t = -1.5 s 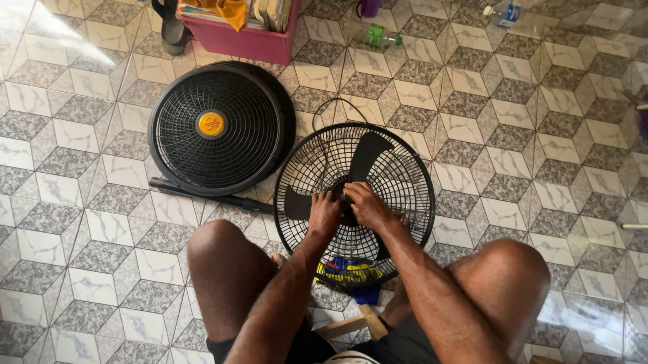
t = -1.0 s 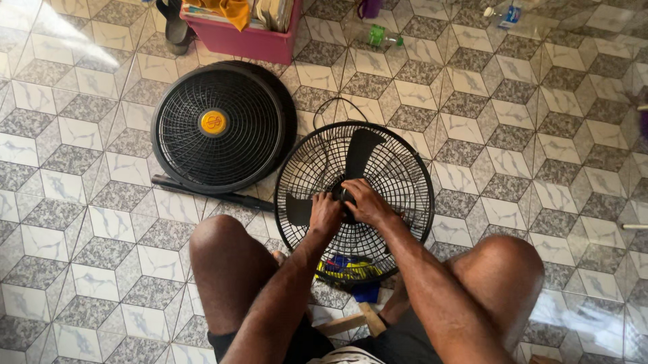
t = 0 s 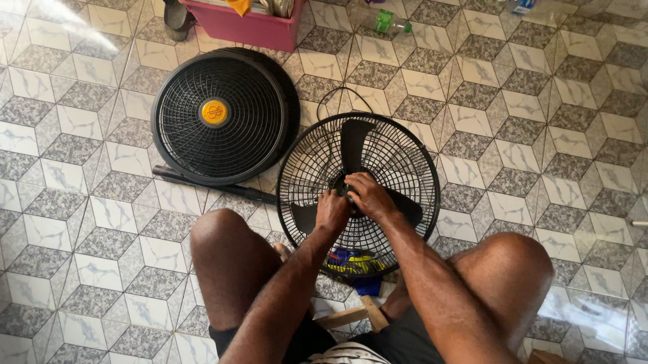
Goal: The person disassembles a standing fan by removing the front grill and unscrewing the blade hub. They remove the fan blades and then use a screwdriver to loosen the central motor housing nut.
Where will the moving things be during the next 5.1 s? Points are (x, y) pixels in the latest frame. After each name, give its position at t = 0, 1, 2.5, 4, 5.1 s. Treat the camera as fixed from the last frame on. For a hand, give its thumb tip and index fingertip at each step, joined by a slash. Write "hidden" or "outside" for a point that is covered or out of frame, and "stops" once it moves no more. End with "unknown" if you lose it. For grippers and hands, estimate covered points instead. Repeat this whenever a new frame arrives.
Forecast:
black three-blade fan propeller: (351, 190) (353, 192) (355, 193) (359, 178) (359, 178)
small black blade cap nut: (349, 185) (354, 185) (356, 186) (370, 176) (340, 167)
left hand: (353, 210)/(345, 203) (357, 213)/(345, 199) (359, 214)/(345, 197) (360, 184)/(364, 172) (338, 173)/(334, 158)
right hand: (350, 194)/(346, 180) (351, 194)/(361, 179) (357, 181)/(369, 178) (375, 175)/(374, 164) (351, 170)/(350, 159)

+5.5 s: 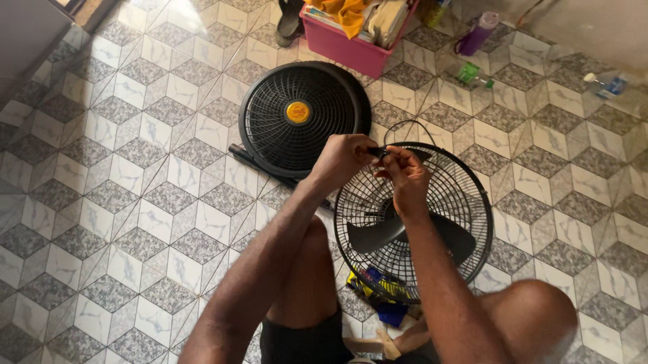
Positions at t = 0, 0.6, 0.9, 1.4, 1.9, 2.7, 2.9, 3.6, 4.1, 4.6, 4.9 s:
black three-blade fan propeller: (410, 214) (410, 214) (410, 214) (410, 214) (410, 214) (410, 214) (410, 214) (410, 214) (410, 214) (399, 201) (394, 207)
small black blade cap nut: (377, 153) (302, 137) (292, 146) (297, 149) (292, 147) (291, 154) stops
left hand: (375, 160)/(374, 146) (304, 138)/(299, 132) (294, 148)/(290, 149) (300, 149)/(297, 148) (294, 149)/(286, 143) (299, 151)/(301, 151) (316, 163)/(317, 169) (429, 176)/(418, 185) (426, 183)/(413, 192) (405, 193)/(396, 191) (391, 214)/(384, 207)
right hand: (388, 158)/(387, 150) (312, 141)/(312, 136) (300, 151)/(299, 146) (302, 151)/(306, 147) (300, 150)/(305, 147) (321, 166)/(320, 158) (347, 185)/(344, 176) (440, 204)/(431, 196) (437, 190)/(431, 190) (420, 204)/(420, 202) (415, 208)/(420, 196)

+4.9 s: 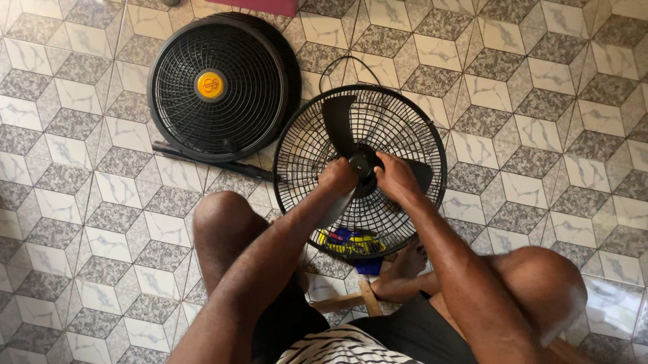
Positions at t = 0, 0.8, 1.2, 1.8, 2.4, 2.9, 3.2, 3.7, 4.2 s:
left hand: (353, 179)/(345, 172) (339, 148)/(325, 119) (348, 171)/(342, 163) (359, 183)/(360, 160) (356, 180)/(365, 163) (355, 183)/(365, 167) (358, 189)/(367, 168) (356, 186)/(366, 166) (361, 189)/(365, 168)
right hand: (375, 168)/(379, 152) (376, 194)/(369, 193) (376, 173)/(374, 166) (365, 185)/(357, 172) (371, 173)/(374, 175) (364, 176)/(365, 179) (361, 191)/(361, 186) (368, 190)/(371, 185) (368, 191)/(370, 189)

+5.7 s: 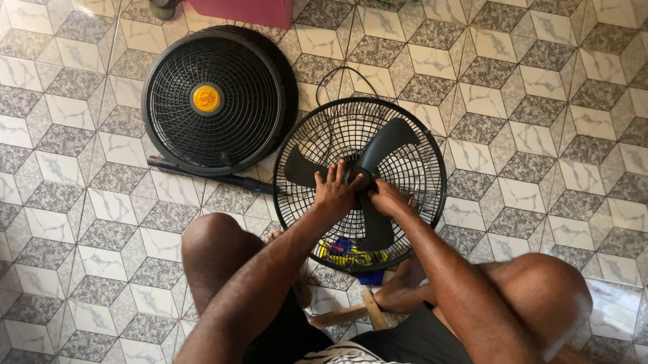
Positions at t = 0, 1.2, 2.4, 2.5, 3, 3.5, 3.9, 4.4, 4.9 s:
left hand: (355, 198)/(361, 174) (355, 197)/(359, 175) (357, 201)/(361, 175) (357, 200)/(361, 176) (359, 202)/(361, 177) (354, 200)/(359, 173) (354, 197)/(353, 171) stops
right hand: (370, 192)/(372, 187) (366, 194)/(366, 192) (361, 178)/(363, 178) (362, 180)/(372, 176) (362, 179)/(373, 172) (363, 177)/(376, 177) (359, 178)/(362, 178) (360, 175)/(367, 176) (358, 181)/(366, 180)

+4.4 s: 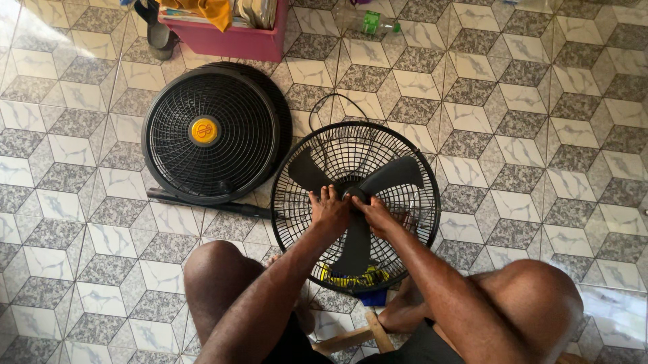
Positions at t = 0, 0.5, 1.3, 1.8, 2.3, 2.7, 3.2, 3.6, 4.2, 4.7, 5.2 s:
black three-blade fan propeller: (353, 197) (357, 199) (357, 195) (358, 194) (360, 193) (365, 193) (365, 195) (365, 193) stops
left hand: (346, 215)/(347, 191) (349, 215)/(343, 190) (351, 216)/(338, 204) (350, 213)/(337, 200) (351, 210)/(338, 198) (350, 209)/(339, 200) (347, 208)/(336, 198) (344, 210)/(333, 199) (350, 213)/(341, 204) (346, 214)/(340, 201) (343, 212)/(339, 198)
right hand: (354, 195)/(361, 195) (353, 200)/(361, 199) (355, 196)/(358, 196) (361, 193)/(364, 196) (363, 192)/(359, 197) (367, 190)/(364, 195) (368, 195)/(369, 198) (368, 193)/(365, 200) (372, 193)/(361, 194) stops

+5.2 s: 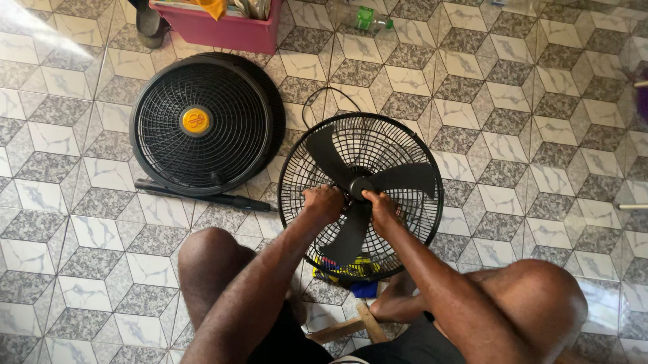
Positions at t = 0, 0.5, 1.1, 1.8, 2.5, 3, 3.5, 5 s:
black three-blade fan propeller: (361, 188) (367, 188) (373, 153) (367, 133) (364, 136) (357, 131) (389, 132) (441, 119)
left hand: (337, 208)/(333, 195) (335, 211)/(333, 200) (347, 175)/(341, 175) (371, 171)/(355, 140) (332, 148)/(350, 147) (319, 143)/(334, 141) (367, 143)/(371, 142) (422, 163)/(416, 124)
right hand: (366, 191)/(364, 192) (364, 181)/(360, 186) (381, 153)/(371, 152) (369, 147)/(379, 144) (364, 165)/(375, 136) (364, 170)/(381, 139) (388, 176)/(409, 146) (442, 165)/(461, 132)

